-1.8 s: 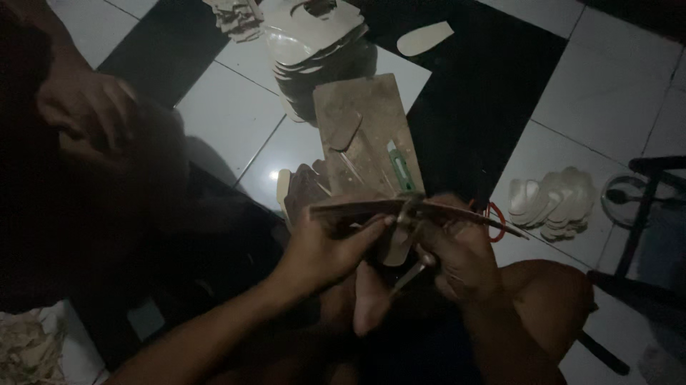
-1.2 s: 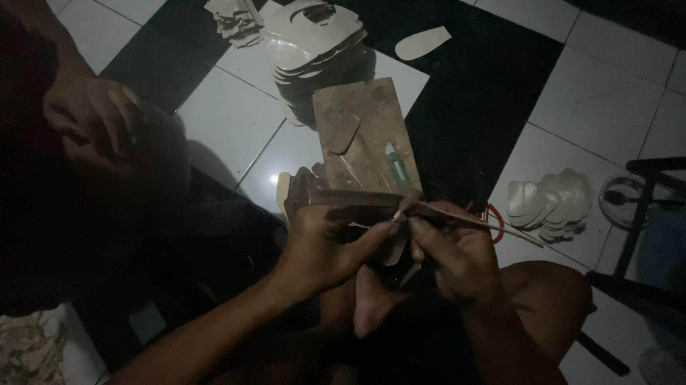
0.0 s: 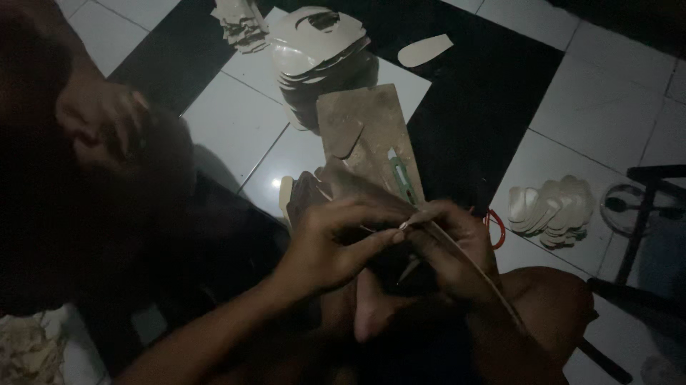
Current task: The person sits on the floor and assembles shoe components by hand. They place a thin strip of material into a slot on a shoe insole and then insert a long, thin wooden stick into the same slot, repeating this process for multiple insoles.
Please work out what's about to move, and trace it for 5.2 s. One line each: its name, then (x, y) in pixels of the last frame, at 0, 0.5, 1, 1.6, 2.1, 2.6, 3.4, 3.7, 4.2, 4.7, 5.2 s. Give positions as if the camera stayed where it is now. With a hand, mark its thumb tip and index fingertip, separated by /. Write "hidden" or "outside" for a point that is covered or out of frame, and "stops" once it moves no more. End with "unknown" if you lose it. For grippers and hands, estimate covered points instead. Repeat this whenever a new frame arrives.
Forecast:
brown slotted oval shoe piece: (405, 225) (399, 214) (394, 170) (414, 181) (424, 195) (423, 215) (416, 223) (409, 222) (411, 231) (415, 233) (406, 224)
long brown strip: (413, 214) (407, 204) (400, 154) (417, 166) (425, 179) (426, 197) (420, 203) (420, 199) (417, 205) (422, 205) (410, 205)
medium brown strip: (411, 260) (416, 247) (415, 181) (430, 189) (444, 197) (443, 214) (429, 218) (411, 217) (403, 220) (406, 220) (398, 222)
left hand: (396, 241)/(402, 223) (382, 226)/(387, 205) (388, 180)/(388, 164) (406, 194)/(408, 177) (402, 197)/(408, 190) (409, 207)/(413, 204) (395, 213)/(403, 204) (375, 209)/(378, 201) (387, 215)/(395, 215) (382, 216)/(383, 214) (407, 239)/(408, 235)
right hand: (414, 231)/(412, 218) (406, 214)/(398, 210) (405, 180)/(404, 169) (427, 191)/(423, 178) (445, 202)/(445, 185) (416, 216)/(440, 194) (409, 216)/(420, 188) (425, 209)/(427, 193) (427, 211)/(416, 202) (430, 210)/(416, 195) (414, 205)/(406, 197)

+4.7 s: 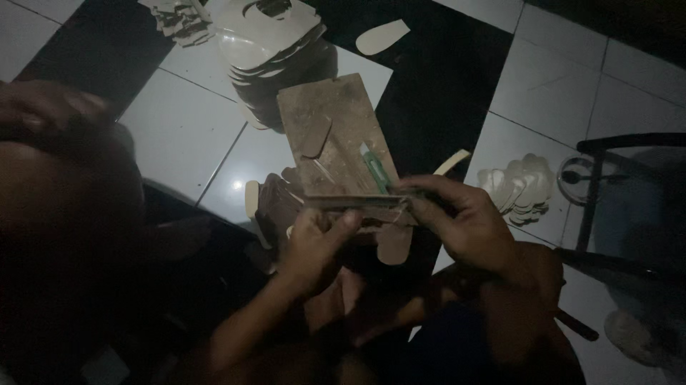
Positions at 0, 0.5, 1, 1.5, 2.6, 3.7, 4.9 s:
brown slotted oval shoe piece: (397, 229) (387, 221) (383, 209) (380, 211) (390, 196) (354, 216) (249, 200)
long brown strip: (401, 199) (389, 201) (382, 187) (378, 188) (390, 179) (359, 205) (249, 180)
medium brown strip: (386, 216) (378, 219) (397, 201) (400, 198) (401, 195) (351, 220) (249, 199)
left hand: (361, 215)/(360, 212) (390, 236)/(389, 231) (382, 223)/(373, 240) (348, 195)/(362, 206) (329, 204)/(338, 182) (359, 207)/(366, 218) (246, 184)/(260, 183)
right hand: (411, 204)/(395, 190) (394, 200)/(384, 192) (412, 212)/(405, 200) (409, 203)/(399, 198) (395, 195)/(382, 193) (368, 199)/(364, 172) (388, 155)/(384, 159)

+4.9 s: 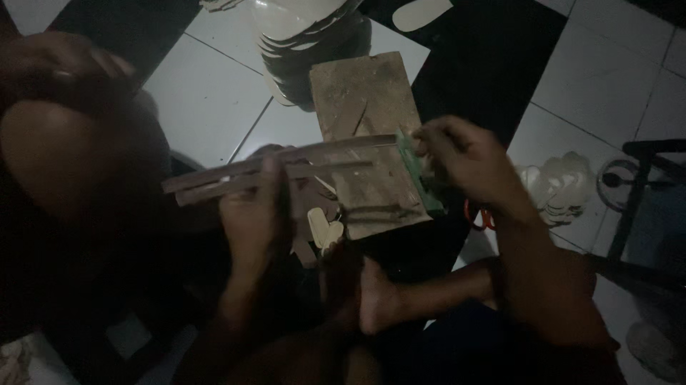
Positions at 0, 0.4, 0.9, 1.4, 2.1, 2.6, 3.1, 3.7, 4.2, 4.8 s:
brown slotted oval shoe piece: (273, 180) (270, 165) (285, 166) (326, 163) (315, 142) (310, 138) (334, 146) (384, 179) (379, 178) (389, 197)
long brown strip: (274, 159) (259, 141) (276, 147) (322, 146) (309, 122) (299, 118) (327, 120) (382, 155) (378, 151) (389, 170)
medium brown strip: (273, 179) (266, 159) (282, 163) (325, 159) (314, 136) (305, 132) (333, 137) (381, 173) (378, 168) (387, 186)
thin brown strip: hidden hidden hidden (390, 199) (389, 199) (369, 185) (443, 190) (431, 197) (416, 208) (420, 205)
left hand: (272, 164)/(285, 163) (277, 187)/(275, 172) (295, 185)/(301, 180) (326, 162)/(340, 159) (310, 144)/(321, 140) (304, 148)/(311, 137) (334, 170)/(337, 160) (372, 201)/(363, 201) (370, 191)/(370, 190) (382, 208)/(381, 208)
right hand: (422, 143)/(415, 147) (385, 162)/(396, 158) (385, 201)/(397, 190) (399, 195)/(406, 191) (388, 204)/(390, 198) (371, 210)/(385, 193) (439, 218)/(430, 211) (430, 206)/(417, 181) (418, 207)/(413, 201) (408, 209)/(402, 200)

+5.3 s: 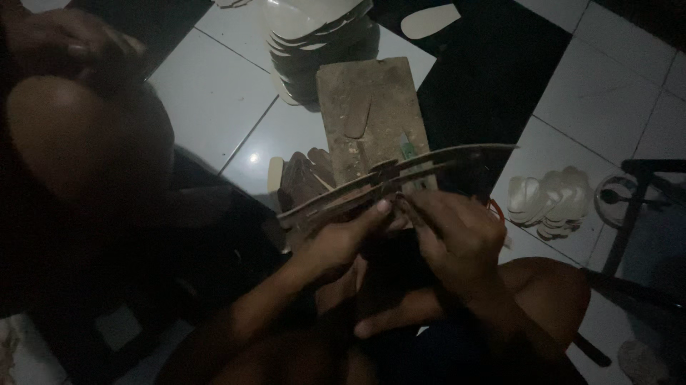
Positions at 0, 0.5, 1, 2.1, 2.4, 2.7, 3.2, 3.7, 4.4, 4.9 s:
brown slotted oval shoe piece: (390, 195) (388, 192) (390, 185) (393, 189) (398, 199) (397, 201) (394, 196) (395, 194) (411, 208) (419, 212)
long brown strip: (388, 172) (384, 169) (386, 161) (393, 164) (399, 179) (405, 185) (398, 177) (396, 175) (416, 186) (426, 196)
medium brown strip: (386, 187) (384, 185) (385, 176) (391, 181) (394, 194) (396, 198) (392, 191) (393, 190) (411, 203) (420, 209)
thin brown strip: (418, 213) (411, 210) (417, 201) (414, 207) (411, 214) (411, 214) (411, 214) (412, 214) (420, 253) (414, 253)
left hand: (383, 208)/(389, 218) (381, 204)/(398, 201) (382, 196)/(386, 225) (384, 205)/(385, 206) (390, 216)/(393, 212) (385, 218)/(390, 209) (385, 213)/(392, 203) (374, 224)/(381, 210) (394, 228)/(393, 220) (398, 237)/(403, 216)
right hand: (411, 208)/(413, 193) (407, 203)/(408, 190) (409, 202)/(411, 188) (414, 213)/(409, 206) (409, 214)/(407, 211) (408, 213)/(406, 204) (404, 207)/(406, 200) (409, 217)/(406, 200) (419, 222)/(406, 214) (427, 225)/(414, 217)

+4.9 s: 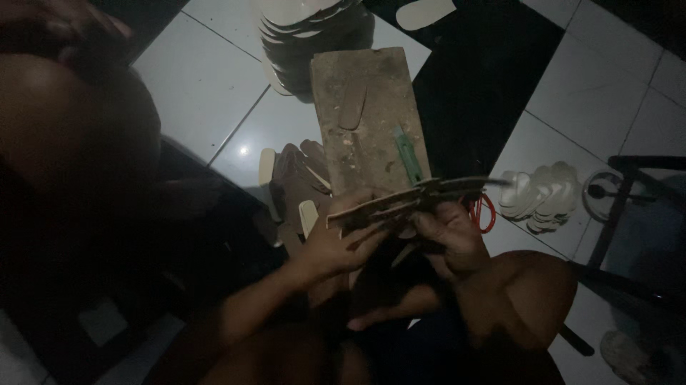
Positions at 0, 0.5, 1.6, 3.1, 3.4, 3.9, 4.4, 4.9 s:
brown slotted oval shoe piece: (413, 205) (407, 201) (403, 196) (409, 191) (404, 191) (407, 203) (408, 202) (393, 192)
long brown strip: (420, 189) (413, 177) (408, 172) (416, 166) (411, 165) (417, 177) (428, 184) (397, 173)
medium brown strip: (414, 202) (408, 192) (404, 188) (412, 185) (406, 183) (411, 195) (415, 197) (393, 187)
thin brown strip: (407, 246) (416, 257) (407, 209) (428, 207) (421, 205) (424, 214) (428, 216) (394, 202)
left hand: (392, 230)/(397, 209) (392, 215)/(395, 201) (383, 214)/(390, 205) (356, 224)/(353, 192) (381, 199)/(384, 188) (379, 210)/(380, 202) (376, 211)/(371, 204) (369, 202)/(371, 198)
right hand: (421, 218)/(407, 210) (417, 217)/(407, 202) (418, 212)/(411, 198) (420, 218)/(409, 211) (408, 214)/(399, 202) (420, 200)/(405, 197) (408, 206)/(398, 205) (415, 199)/(404, 195)

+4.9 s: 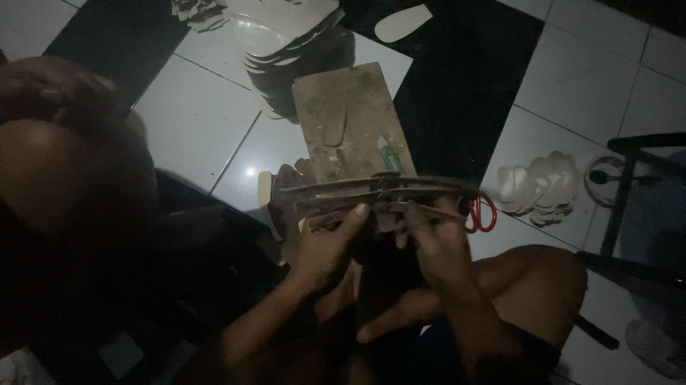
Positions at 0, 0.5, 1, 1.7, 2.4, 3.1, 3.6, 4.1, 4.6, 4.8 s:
brown slotted oval shoe piece: (386, 201) (372, 201) (335, 180) (319, 171) (369, 180) (369, 186) (366, 186) (368, 184) (370, 196) (372, 195)
long brown strip: (388, 182) (367, 180) (333, 161) (305, 143) (366, 154) (364, 164) (360, 164) (361, 160) (368, 175) (368, 173)
medium brown strip: (386, 196) (369, 194) (335, 175) (313, 157) (367, 170) (367, 179) (365, 179) (366, 176) (370, 189) (372, 188)
thin brown strip: (388, 211) (374, 211) (342, 191) (326, 170) (375, 187) (375, 194) (375, 192) (378, 190) (380, 201) (382, 200)
short brown strip: hidden hidden (387, 203) (387, 187) (405, 212) (397, 214) (394, 213) (402, 210) (401, 217) (404, 216)
left hand: (364, 213)/(367, 209) (370, 210)/(379, 213) (333, 201)/(341, 216) (320, 186)/(326, 190) (364, 206)/(368, 200) (372, 209)/(369, 212) (369, 211)/(367, 192) (377, 213)/(382, 215) (380, 214)/(385, 219) (381, 218)/(385, 219)
right hand: (408, 206)/(397, 202) (401, 199)/(389, 204) (391, 192)/(385, 187) (398, 205)/(396, 196) (403, 214)/(405, 195) (400, 215)/(395, 196) (391, 210)/(394, 197) (400, 216)/(394, 206) (398, 217)/(392, 209) (400, 216)/(398, 205)

